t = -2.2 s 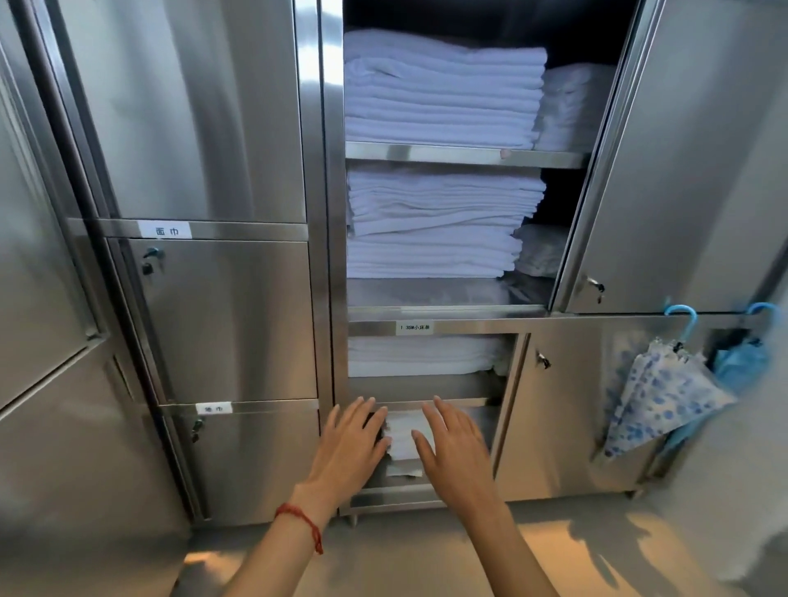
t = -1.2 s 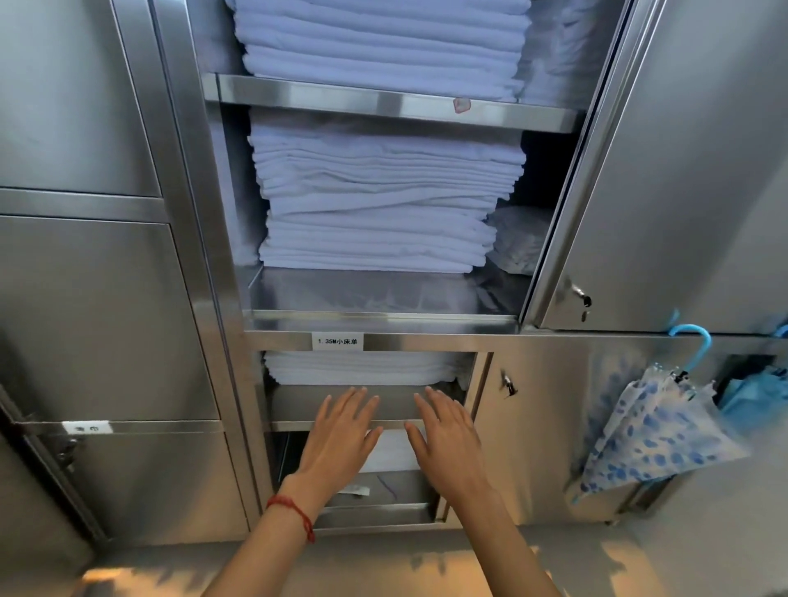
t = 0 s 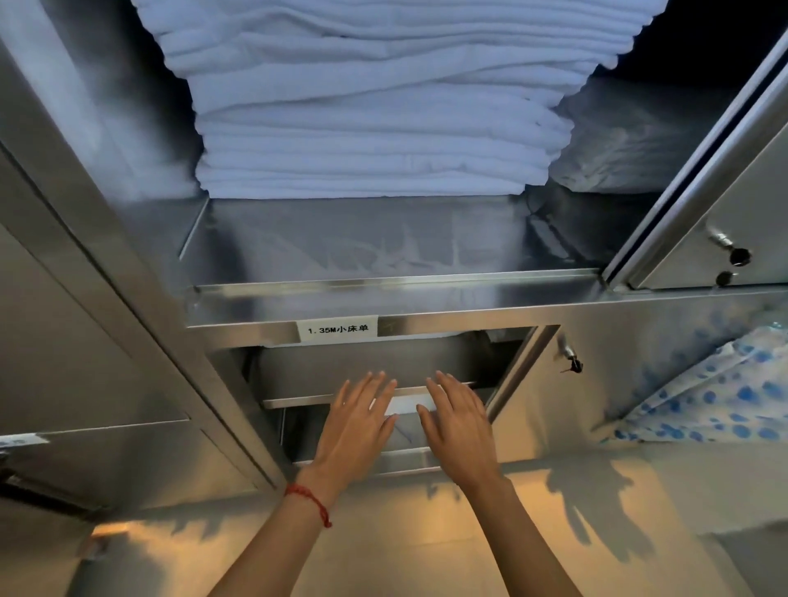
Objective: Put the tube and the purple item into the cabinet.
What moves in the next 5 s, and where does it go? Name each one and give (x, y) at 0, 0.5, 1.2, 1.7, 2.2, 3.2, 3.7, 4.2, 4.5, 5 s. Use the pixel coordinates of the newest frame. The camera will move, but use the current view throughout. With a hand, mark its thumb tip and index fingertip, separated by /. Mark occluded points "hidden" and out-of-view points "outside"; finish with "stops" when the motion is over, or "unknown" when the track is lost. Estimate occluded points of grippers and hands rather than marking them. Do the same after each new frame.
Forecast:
left hand: (393, 412)/(388, 387) (385, 414)/(379, 400) (389, 413)/(379, 406) (383, 426)/(374, 419) (379, 445)/(373, 429) (371, 447)/(368, 435) (369, 445)/(366, 435) (366, 457)/(368, 439) (365, 460)/(370, 439) (363, 464)/(370, 443)
right hand: (423, 391)/(425, 387) (416, 392)/(420, 386) (406, 405)/(409, 400) (395, 422)/(398, 416) (392, 429)/(394, 428) (390, 443)/(392, 433) (392, 441)/(394, 433) (393, 440)/(394, 433) (398, 447)/(395, 436) (397, 458)/(393, 445)

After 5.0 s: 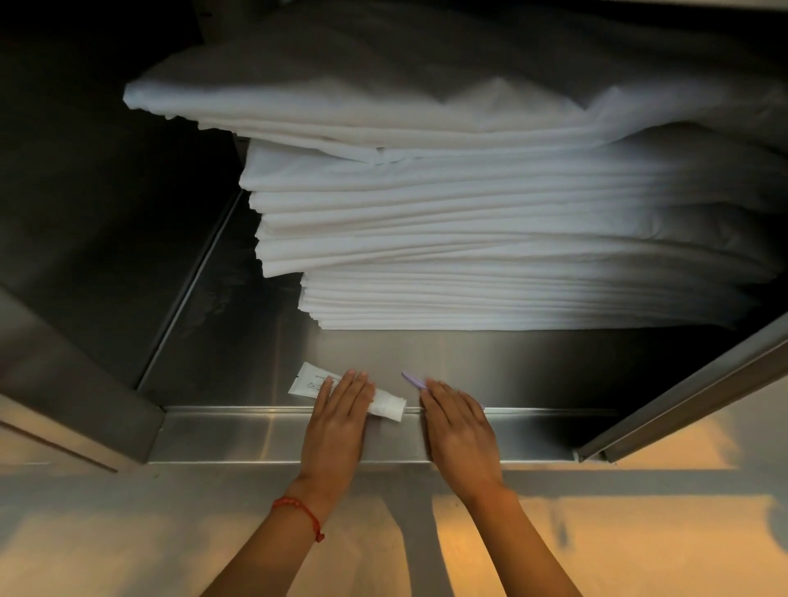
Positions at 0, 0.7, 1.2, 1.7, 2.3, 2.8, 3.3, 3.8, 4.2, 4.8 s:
white tube: (347, 393) (360, 407) (357, 376) hidden hidden hidden hidden hidden hidden hidden
purple hair clip: (419, 384) (419, 393) (422, 369) (425, 364) (457, 394) (603, 497) hidden hidden hidden hidden
left hand: (350, 430)/(369, 378) (353, 437)/(371, 386) (365, 391)/(374, 373) (350, 384)/(372, 361) (352, 444)/(368, 397) outside/(381, 512) unknown
right hand: (433, 426)/(427, 393) (433, 432)/(426, 396) (453, 389)/(432, 372) (460, 378)/(438, 366) (517, 412)/(479, 392) outside/(677, 480) unknown

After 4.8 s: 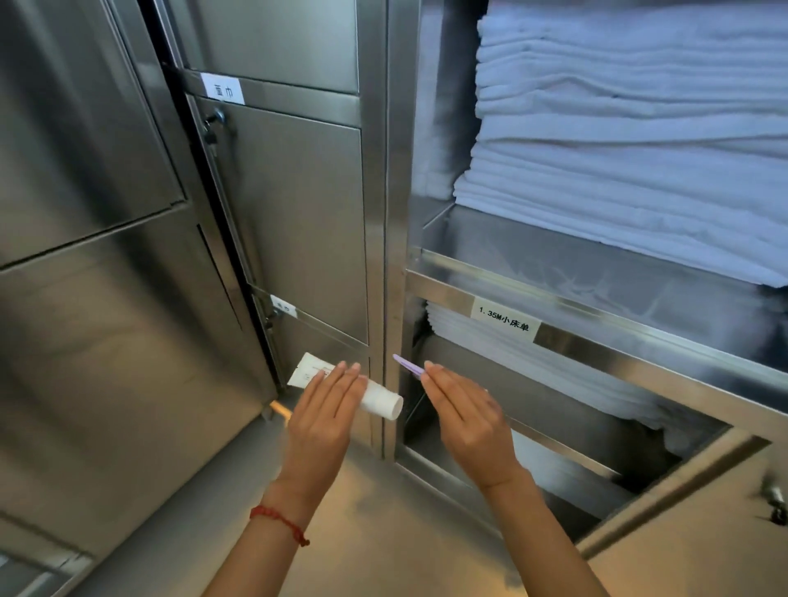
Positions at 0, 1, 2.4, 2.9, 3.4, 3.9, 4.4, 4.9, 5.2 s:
white tube: (346, 386) (0, 442) hidden hidden hidden hidden hidden hidden hidden
purple hair clip: (414, 367) (129, 353) hidden hidden hidden hidden hidden hidden hidden
left hand: (347, 395)/(362, 370) outside/(18, 408) unknown
right hand: (433, 383)/(424, 368) (197, 363)/(145, 351) outside unknown

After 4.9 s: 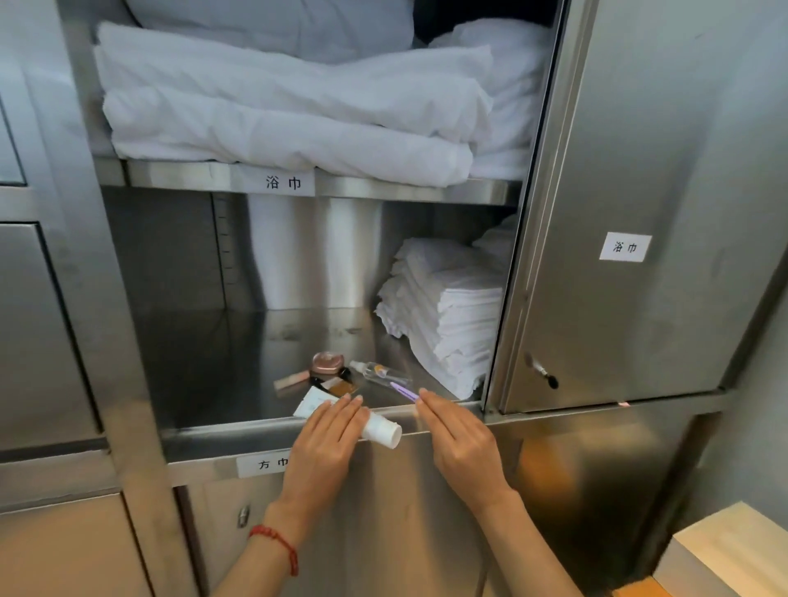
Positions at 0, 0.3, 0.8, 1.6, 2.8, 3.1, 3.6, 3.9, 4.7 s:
white tube: (348, 417) (344, 391) (299, 388) (245, 395) (250, 410) (248, 408) (250, 398) stops
purple hair clip: (408, 393) (397, 361) (351, 345) (280, 340) (268, 349) (268, 352) (277, 360) (281, 366) (282, 380)
left hand: (343, 421)/(362, 403) (344, 398)/(359, 373) (313, 418)/(318, 376) (244, 412)/(255, 380) (254, 422)/(260, 394) (251, 420)/(258, 391) (257, 400)/(257, 388) (260, 399)/(262, 388) (263, 388)/(264, 397)
right hand: (432, 416)/(418, 398) (419, 380)/(403, 368) (372, 364)/(356, 354) (308, 351)/(292, 351) (291, 368)/(278, 363) (291, 370)/(279, 365) (299, 379)/(284, 373) (304, 385)/(288, 380) (303, 416)/(287, 394)

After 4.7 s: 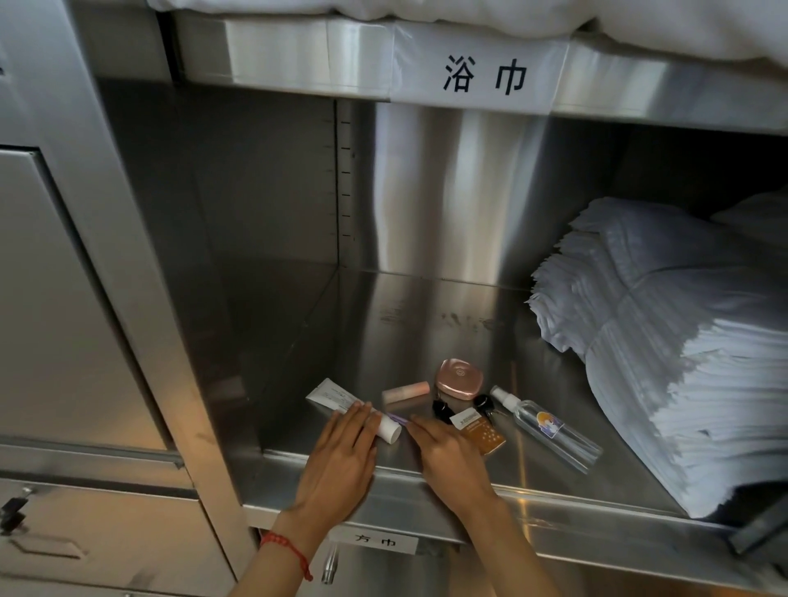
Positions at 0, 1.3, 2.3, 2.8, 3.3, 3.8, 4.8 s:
purple hair clip: (400, 420) (442, 445) stops
clear spray bottle: (549, 427) (549, 427) (549, 427) (549, 427) (544, 421) (559, 434) (579, 465)
orange and white card: (479, 432) (479, 432) (479, 432) (479, 432) (494, 435) (512, 447) (510, 468)
left hand: (373, 429)/(372, 426) (442, 461)/(449, 440) (501, 460)/(493, 439) (500, 458)/(492, 443) (517, 466)/(505, 453) (540, 484)/(528, 475) (503, 546)/(528, 497)
right hand: (420, 468)/(403, 431) (490, 458)/(483, 429) (548, 444)/(539, 416) (540, 457)/(536, 416) (549, 467)/(543, 423) (570, 468)/(557, 433) (597, 497)/(572, 457)

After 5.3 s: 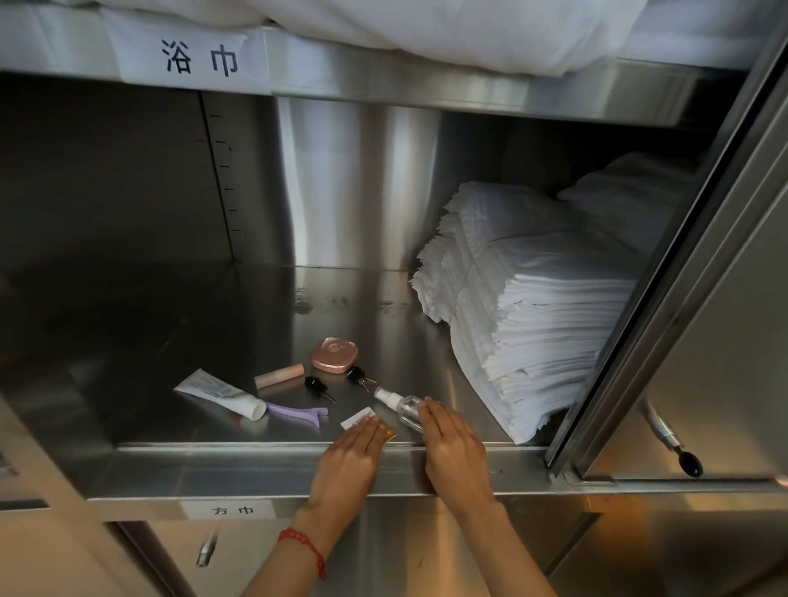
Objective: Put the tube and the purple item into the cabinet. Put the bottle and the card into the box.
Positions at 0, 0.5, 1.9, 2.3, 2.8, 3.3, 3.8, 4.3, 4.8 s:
clear spray bottle: (414, 411) (426, 409) outside outside outside outside outside outside outside
orange and white card: (367, 426) (376, 428) (572, 527) outside outside outside outside outside outside
left hand: (366, 508)/(385, 450) (375, 497)/(387, 439) (556, 542)/(591, 532) outside outside outside outside outside outside
right hand: (434, 460)/(422, 414) (454, 435)/(438, 402) outside/(725, 584) outside outside outside outside outside outside

